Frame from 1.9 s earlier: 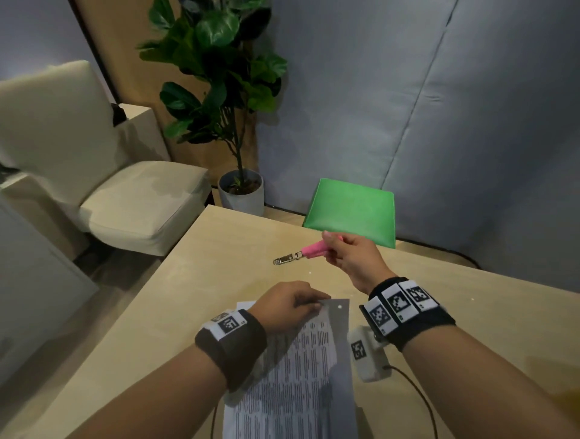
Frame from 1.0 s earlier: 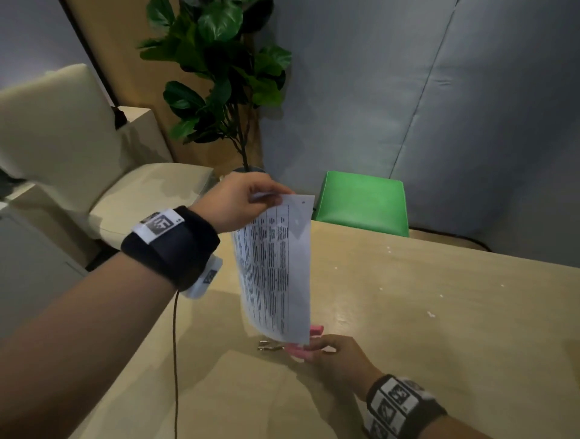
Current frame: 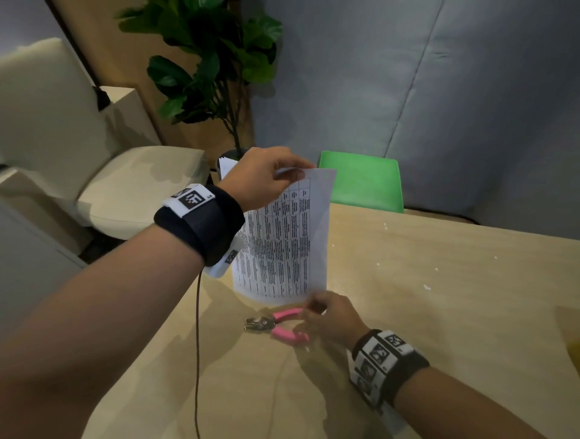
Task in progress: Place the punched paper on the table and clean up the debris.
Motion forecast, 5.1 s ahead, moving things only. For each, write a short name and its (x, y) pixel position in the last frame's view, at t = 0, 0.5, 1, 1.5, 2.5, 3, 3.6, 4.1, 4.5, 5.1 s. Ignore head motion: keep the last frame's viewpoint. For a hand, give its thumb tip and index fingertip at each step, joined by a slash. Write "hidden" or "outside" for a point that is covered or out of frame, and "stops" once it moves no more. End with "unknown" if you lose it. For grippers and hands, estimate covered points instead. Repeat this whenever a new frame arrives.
printed white paper sheets: (282, 237) (367, 234) (505, 237) (526, 256) (494, 255) (486, 256) (344, 216) (273, 243) (265, 251) (269, 248)
left hand: (302, 172)/(311, 164) (399, 162)/(409, 156) (505, 189)/(485, 169) (461, 219)/(469, 207) (440, 248)/(439, 228) (432, 255)/(433, 240) (295, 215)/(295, 206) (234, 233)/(231, 222) (231, 246)/(225, 236) (236, 241)/(226, 224)
right hand: (303, 312)/(302, 312) (394, 222)/(403, 204) (525, 228)/(523, 221) (564, 250)/(567, 243) (529, 280)/(523, 265) (515, 279)/(508, 265) (384, 227)/(383, 219) (309, 246)/(312, 233) (301, 257)/(307, 245) (305, 255)/(311, 246)

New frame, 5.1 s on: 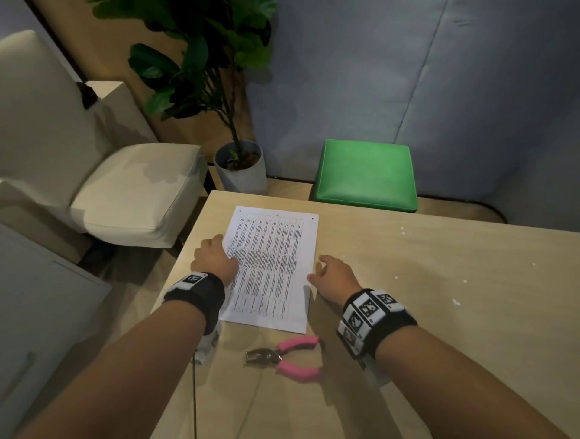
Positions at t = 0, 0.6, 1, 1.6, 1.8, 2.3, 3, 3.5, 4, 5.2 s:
printed white paper sheets: (269, 266) (254, 258) stops
left hand: (232, 258)/(220, 237) (343, 260)/(344, 248) (336, 271)/(341, 259) (334, 266)/(333, 268) (330, 265)/(332, 267) (334, 271)/(337, 269) (334, 276)/(330, 271) (334, 258)/(338, 258) (374, 253)/(376, 258) outside
right hand: (311, 273)/(317, 260) (413, 282)/(407, 269) (407, 287)/(392, 273) (415, 294)/(400, 293) (415, 288)/(403, 290) (421, 284)/(410, 286) (409, 291)/(414, 298) (428, 288)/(424, 288) (469, 277)/(464, 280) outside

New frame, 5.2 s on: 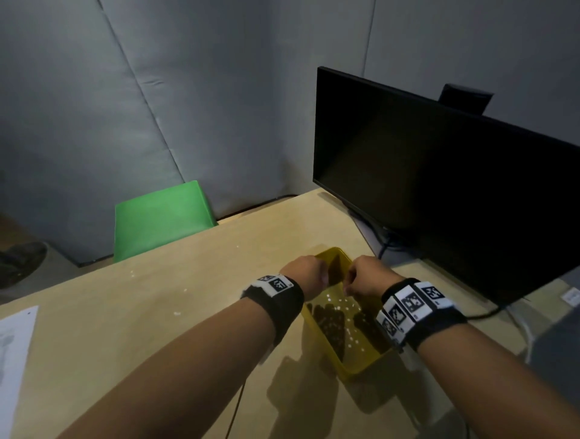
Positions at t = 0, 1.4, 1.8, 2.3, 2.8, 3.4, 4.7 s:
left hand: (320, 279)/(323, 283) (161, 314)/(173, 304) (162, 325)/(174, 310) (167, 309)/(168, 309) (199, 279)/(204, 282) (303, 266)/(308, 270) (189, 276)/(200, 273)
right hand: (348, 287)/(346, 291) (180, 312)/(174, 311) (181, 315)/(186, 316) (194, 309)/(192, 311) (218, 278)/(217, 283) (329, 282)/(328, 285) (233, 261)/(232, 265)

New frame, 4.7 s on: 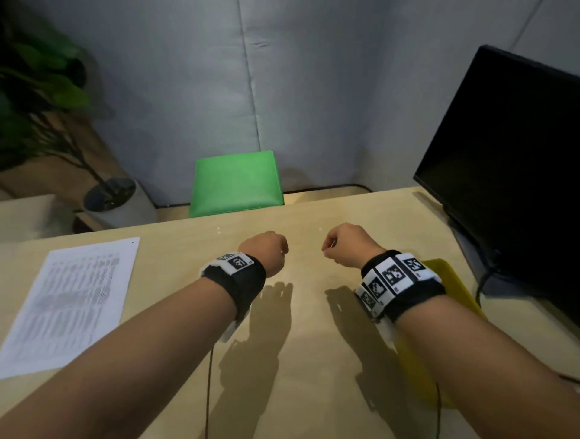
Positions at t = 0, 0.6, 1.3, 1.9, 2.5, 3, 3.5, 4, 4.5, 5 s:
left hand: (280, 249)/(288, 249) (265, 256)/(268, 256) (263, 259)/(262, 268) (263, 261)/(262, 267) (262, 262)/(261, 265) (263, 263)/(262, 266) (265, 266)/(263, 267) (316, 244)/(317, 245) (428, 277)/(435, 279) (426, 290)/(430, 292)
right hand: (329, 247)/(325, 250) (317, 239)/(314, 236) (325, 239)/(322, 240) (318, 245)/(316, 246) (327, 249)/(324, 252) (322, 257)/(319, 257) (318, 257)/(317, 261) (342, 245)/(341, 248) (455, 297)/(456, 295) (469, 314)/(460, 312)

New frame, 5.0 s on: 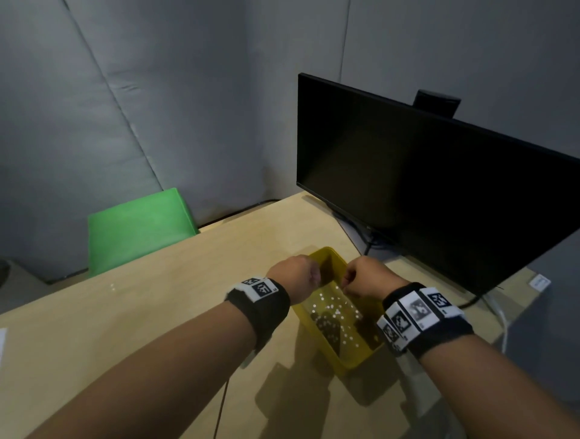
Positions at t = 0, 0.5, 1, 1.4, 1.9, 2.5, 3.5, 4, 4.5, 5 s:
left hand: (312, 278)/(317, 279) (289, 275)/(294, 267) (127, 303)/(136, 295) (83, 314)/(87, 300) (110, 308)/(115, 278) (104, 316)/(108, 317) (99, 324)/(101, 326) (92, 337)/(100, 336) (101, 360)/(104, 358) (91, 353)/(97, 357)
right hand: (348, 286)/(342, 287) (314, 269)/(308, 270) (171, 281)/(168, 286) (125, 297)/(124, 290) (121, 293)/(109, 285) (136, 299)/(137, 303) (152, 316)/(156, 317) (154, 312)/(153, 319) (165, 323)/(162, 325) (169, 316)/(161, 323)

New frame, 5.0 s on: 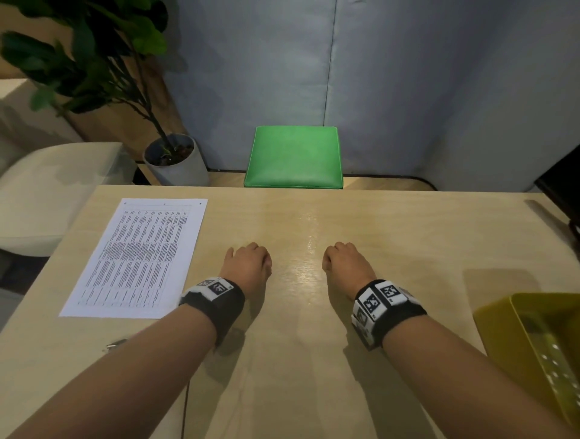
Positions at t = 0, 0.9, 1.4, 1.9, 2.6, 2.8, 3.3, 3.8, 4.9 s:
left hand: (266, 259)/(267, 264) (257, 261)/(261, 265) (267, 257)/(271, 261) (282, 257)/(287, 262) (299, 253)/(300, 256) (353, 239)/(354, 242) (566, 300)/(576, 311) (572, 336)/(563, 341) (558, 299)/(541, 296)
right hand: (337, 262)/(326, 265) (339, 259)/(331, 265) (350, 256)/(343, 260) (335, 265)/(337, 269) (356, 259)/(355, 261) (386, 254)/(383, 258) outside outside outside

